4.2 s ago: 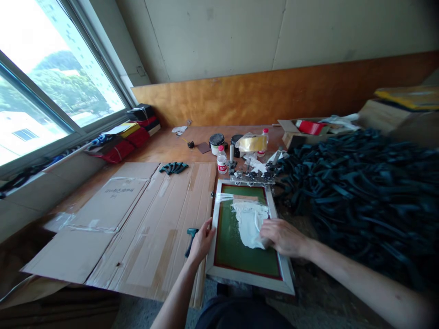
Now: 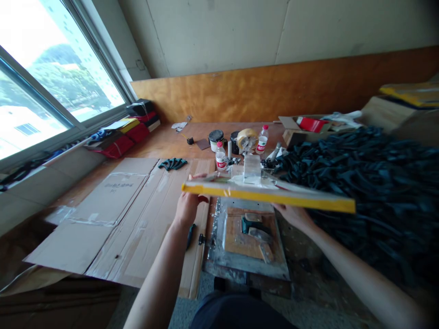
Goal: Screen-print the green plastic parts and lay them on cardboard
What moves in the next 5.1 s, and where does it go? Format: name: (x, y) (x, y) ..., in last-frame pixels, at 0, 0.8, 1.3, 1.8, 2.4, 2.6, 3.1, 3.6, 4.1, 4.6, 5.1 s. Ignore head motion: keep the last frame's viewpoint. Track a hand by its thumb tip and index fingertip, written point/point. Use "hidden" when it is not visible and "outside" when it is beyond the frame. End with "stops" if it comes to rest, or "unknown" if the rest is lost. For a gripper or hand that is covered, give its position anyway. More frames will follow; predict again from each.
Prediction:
screen printing frame with green mesh: (257, 189) (256, 164) (256, 164) (248, 221) (242, 228) (242, 228) (245, 228) (259, 163) (255, 161) (255, 161) (250, 217)
squeegee: (252, 168) (252, 168) (252, 168) (252, 168) (251, 236) (256, 224) (251, 194) hidden hidden hidden (257, 182)
green plastic part: (252, 225) (172, 231) (175, 241) stops
green plastic part: hidden hidden (260, 223) hidden hidden hidden hidden (253, 224) (163, 237) (167, 248) (167, 248)
left hand: (193, 176)/(205, 177) (182, 230)/(182, 240) (190, 198)/(191, 205) (199, 208)/(208, 210) (210, 230)/(209, 222) (211, 231)/(209, 222) (210, 225)/(208, 216) (200, 171)/(209, 172) (173, 235)/(177, 244) (183, 216)/(180, 223) (197, 203)/(207, 203)
right hand: (271, 202)/(275, 204) (318, 222)/(310, 221) (266, 221)/(264, 219) (277, 219)/(272, 220) (259, 232)/(257, 239) (258, 231)/(256, 237) (251, 196)/(247, 181) (260, 225)/(264, 226) (319, 248)/(306, 245) (269, 229)/(255, 222) unknown

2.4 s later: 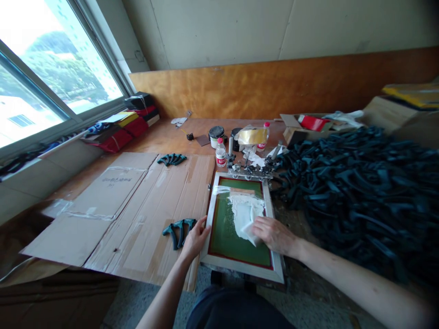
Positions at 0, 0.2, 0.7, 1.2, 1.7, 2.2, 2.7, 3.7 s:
screen printing frame with green mesh: (241, 225) (241, 224) (244, 225) (261, 160) (256, 158) (256, 158) (249, 213) (241, 225)
squeegee: (252, 232) (256, 221) (252, 190) hidden hidden hidden (258, 179) (251, 236)
green plastic part: hidden hidden hidden (252, 221) (162, 232) (166, 243) stops
left hand: (209, 226)/(208, 218) (210, 227)/(208, 218) (209, 221)/(207, 212) (201, 167)/(210, 168) (172, 230)/(176, 240) (182, 211)/(179, 218) (197, 199)/(207, 199) (209, 224)/(208, 216)
right hand: (258, 229)/(256, 236) (257, 227)/(255, 233) (251, 193)/(247, 178) (259, 221)/(263, 222) (316, 245)/(304, 241) (268, 226)/(254, 218) unknown

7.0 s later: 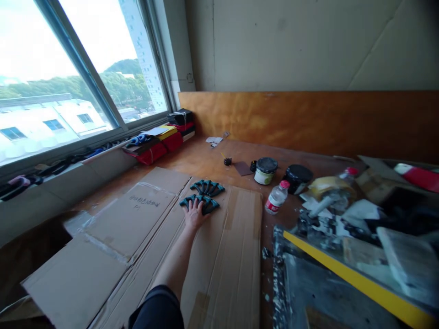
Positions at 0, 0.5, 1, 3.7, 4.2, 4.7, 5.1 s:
screen printing frame with green mesh: (364, 270) (430, 286) hidden (376, 249) outside outside outside
squeegee: (406, 260) (406, 260) outside hidden (368, 316) outside outside
green plastic part: (211, 206) (219, 216) stops
green plastic part: (204, 203) (211, 214) stops
green plastic part: (198, 201) (205, 212) stops
green plastic part: (192, 200) (197, 211) stops
green plastic part: (185, 203) (191, 214) stops
left hand: (209, 214)/(203, 203) (327, 276)/(338, 279) unknown

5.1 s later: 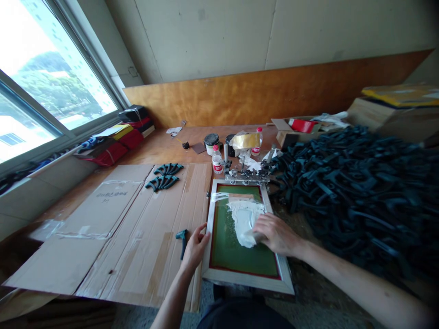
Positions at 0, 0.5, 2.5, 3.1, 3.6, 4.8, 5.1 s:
screen printing frame with green mesh: (244, 230) (256, 188) (249, 224) (244, 230) (244, 232) (250, 167) (250, 167)
squeegee: (255, 229) (250, 168) (250, 168) (256, 238) (248, 205) hidden hidden
left hand: (209, 232)/(207, 225) (194, 181)/(203, 181) (200, 212)/(206, 212) (210, 234)/(208, 224) (210, 232)/(206, 220) unknown

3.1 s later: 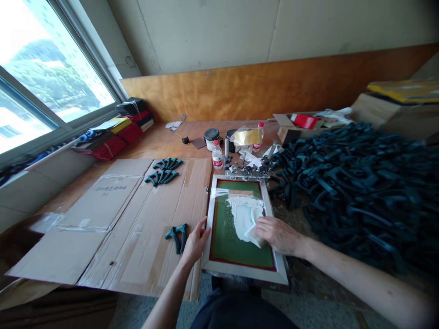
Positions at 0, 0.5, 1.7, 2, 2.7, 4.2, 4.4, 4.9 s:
screen printing frame with green mesh: (242, 225) (242, 227) (250, 162) (250, 162) (247, 224) (258, 176) (258, 159) (257, 160)
squeegee: (255, 233) (249, 201) hidden hidden (249, 174) stops
green plastic part: hidden hidden hidden hidden hidden (252, 223) (250, 222) (187, 243)
right hand: (261, 230)/(258, 236) (248, 208)/(243, 198) (292, 195)/(294, 191) (300, 194)/(307, 190) (278, 198)/(274, 192) (263, 209)/(269, 211) (257, 221)/(264, 223) (275, 211)/(273, 213)

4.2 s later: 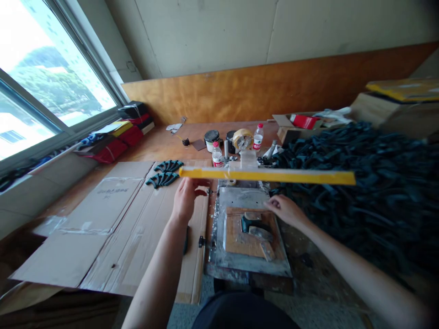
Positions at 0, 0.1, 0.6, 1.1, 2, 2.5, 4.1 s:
screen printing frame with green mesh: (257, 176) (257, 160) (256, 160) (256, 160) (260, 160) (249, 217) (257, 194)
green plastic part: (252, 224) (250, 223) (188, 244) (158, 252) (154, 254) stops
green plastic part: hidden hidden hidden (305, 215) (250, 223) hidden (252, 223)
left hand: (189, 170)/(203, 174) (192, 165)/(204, 167) (187, 237)/(192, 241) (167, 244)/(165, 258) (195, 161)/(203, 169) (200, 203)/(206, 205) (194, 177)/(205, 182)
right hand: (263, 209)/(269, 212) (258, 221)/(264, 223) (275, 211)/(274, 214) (311, 208)/(309, 208) (256, 224)/(257, 223) (278, 207)/(278, 210) (274, 190)/(275, 193)

